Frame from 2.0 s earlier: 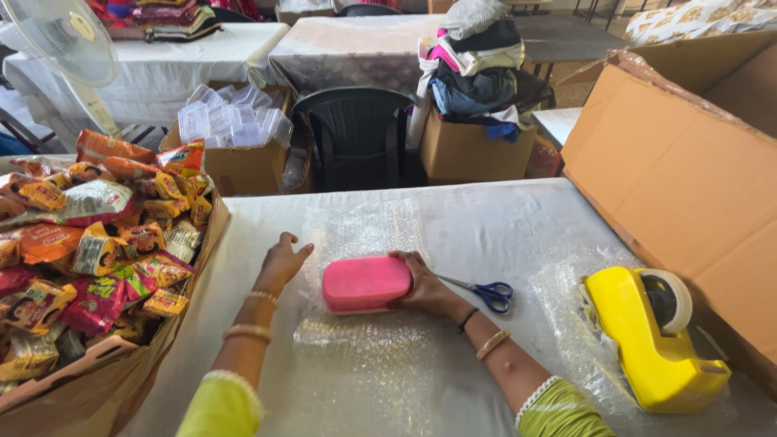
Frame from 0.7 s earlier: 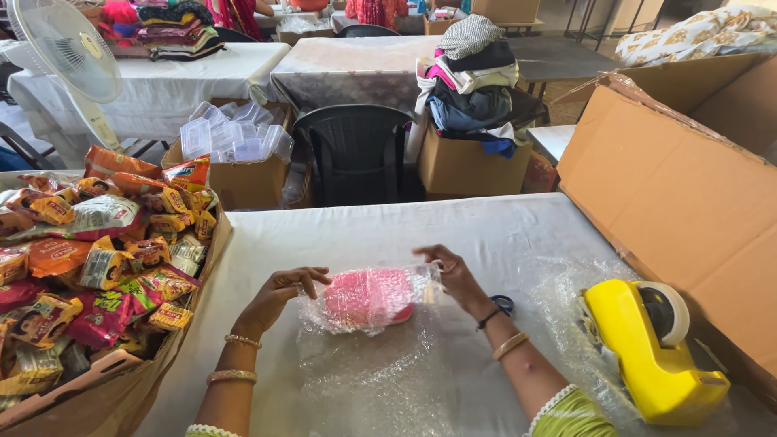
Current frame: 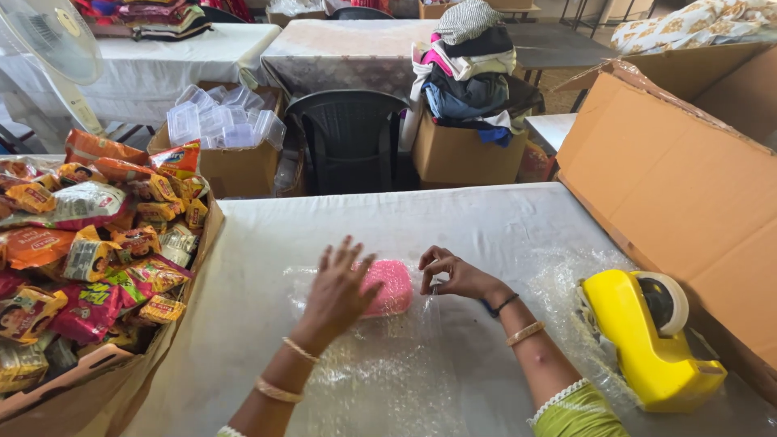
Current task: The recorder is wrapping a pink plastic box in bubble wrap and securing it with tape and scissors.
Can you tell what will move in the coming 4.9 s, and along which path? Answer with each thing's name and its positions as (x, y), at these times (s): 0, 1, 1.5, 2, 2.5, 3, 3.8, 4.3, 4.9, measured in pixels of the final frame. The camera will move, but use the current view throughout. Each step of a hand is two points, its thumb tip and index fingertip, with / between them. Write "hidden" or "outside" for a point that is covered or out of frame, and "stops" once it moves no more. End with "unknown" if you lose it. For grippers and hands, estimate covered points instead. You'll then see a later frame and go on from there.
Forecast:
clear bubble wrap sheet: (376, 342) (375, 368) (381, 380) (378, 380) (375, 388) (377, 382) stops
blue-handled scissors: (490, 308) (445, 299) (453, 297) (473, 365) outside outside outside outside outside
left hand: (385, 284)/(374, 254) (403, 335)/(409, 303) (424, 380)/(424, 318) (427, 388)/(432, 325) stops
right hand: (427, 300)/(425, 292) (476, 310)/(468, 299) (503, 296)/(486, 286) (507, 386)/(501, 340) outside outside outside outside outside

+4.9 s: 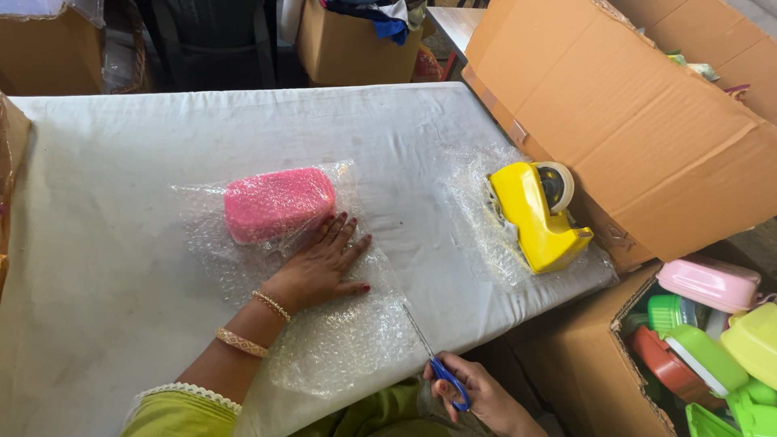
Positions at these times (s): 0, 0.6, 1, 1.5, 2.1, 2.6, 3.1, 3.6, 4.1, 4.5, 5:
blue-handled scissors: (436, 363) (437, 353) (433, 349) (431, 340) (427, 331) (423, 324) (420, 319) (416, 315) (412, 306) (411, 302) (411, 295)
right hand: (438, 379)/(429, 381) (438, 358)/(431, 371) (434, 362)/(428, 370) (430, 345)/(425, 361) (425, 338)/(421, 352) (422, 330)/(418, 344) (416, 326)/(418, 340) (412, 328)/(416, 335) (405, 317)/(412, 328) (403, 310)/(410, 320) (399, 302)/(408, 314)

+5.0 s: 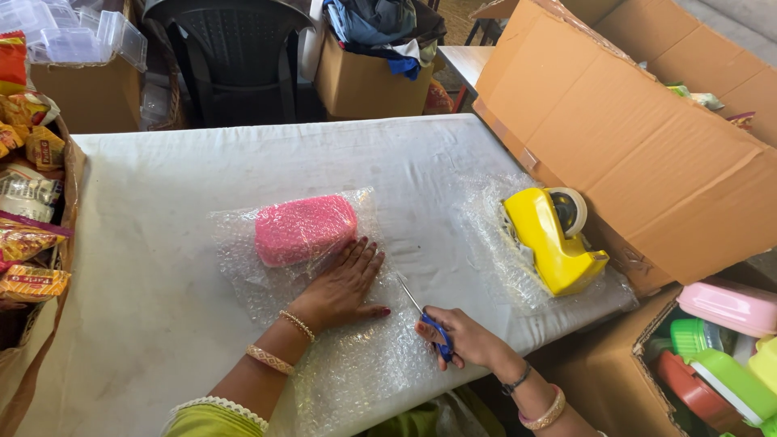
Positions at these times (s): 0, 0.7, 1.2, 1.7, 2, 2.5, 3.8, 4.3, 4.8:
blue-handled scissors: (427, 319) (424, 311) (421, 303) (418, 298) (415, 294) (411, 287) (404, 273) (402, 268) (399, 263)
right hand: (415, 327)/(424, 339) (411, 314)/(419, 328) (410, 307)/(419, 321) (406, 302)/(421, 319) (401, 300)/(415, 314) (396, 289)/(415, 306) (387, 273)/(403, 291) (387, 264)/(399, 284) (384, 258)/(393, 279)

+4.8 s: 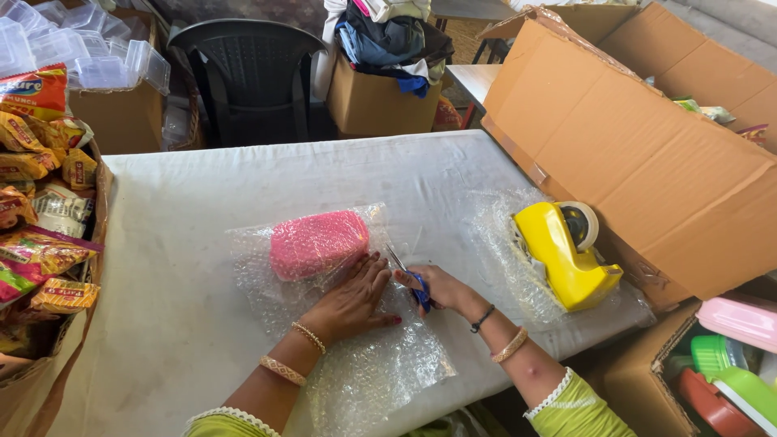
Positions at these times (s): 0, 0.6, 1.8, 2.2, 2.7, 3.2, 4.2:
clear bubble wrap sheet: (354, 333) (360, 321) (357, 304) stops
blue-handled scissors: (410, 278) (410, 269) (408, 267) (411, 267) (404, 258) (400, 255) (391, 244)
left hand: (400, 321)/(387, 268) (392, 286)/(384, 251) (358, 232)/(350, 225) (316, 199)/(324, 192) (323, 215)/(323, 190) (316, 197)/(307, 191) (307, 191)/(296, 191)
right hand: (396, 273)/(404, 293) (401, 268)/(407, 288) (395, 261)/(403, 281) (403, 262)/(411, 282) (391, 264)/(401, 275) (387, 259)/(398, 272) (381, 246)/(385, 253)

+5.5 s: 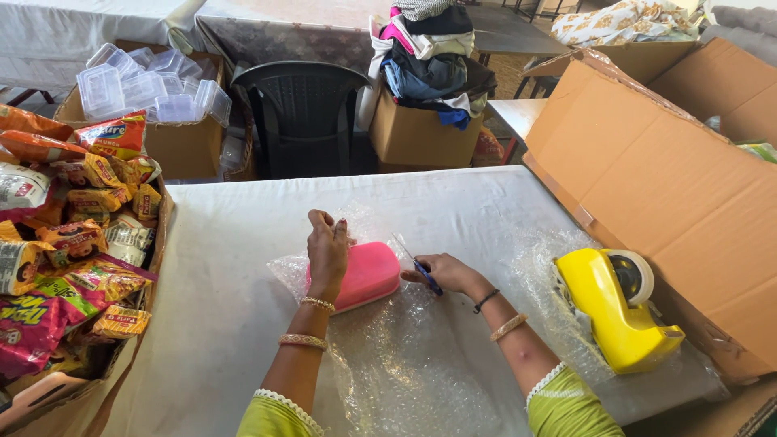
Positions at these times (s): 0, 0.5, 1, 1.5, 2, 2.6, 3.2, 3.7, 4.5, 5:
blue-handled scissors: (420, 268) (428, 271) (425, 271) (418, 260) (417, 262) (413, 257) (412, 252) (408, 246) stops
right hand: (399, 276)/(424, 282) (414, 277)/(432, 289) (413, 273)/(431, 285) (400, 271)/(424, 278) (405, 274)/(425, 277) (396, 267)/(418, 271) (397, 266)/(420, 267) (395, 261)/(416, 260) (392, 261)/(412, 257) (397, 266)/(420, 256)

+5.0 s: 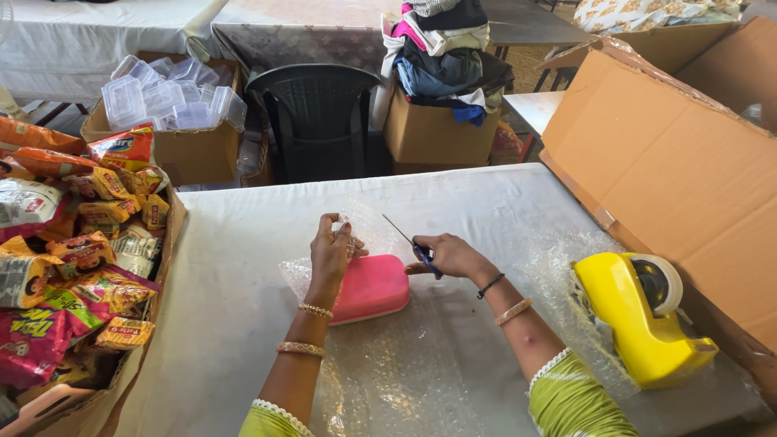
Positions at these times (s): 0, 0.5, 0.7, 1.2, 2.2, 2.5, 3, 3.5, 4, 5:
left hand: (346, 225)/(347, 219) (341, 223)/(350, 225) (340, 223)/(349, 225) (340, 223)/(348, 225) (357, 222)/(351, 222) (358, 222)/(355, 230) (361, 224)/(363, 224) (366, 232)/(362, 240) (373, 236)/(371, 241) (368, 235)/(371, 230)
right hand: (403, 271)/(428, 260) (403, 273)/(426, 256) (404, 275)/(427, 256) (403, 275)/(427, 253) (403, 278)/(422, 248) (399, 281)/(416, 249) stops

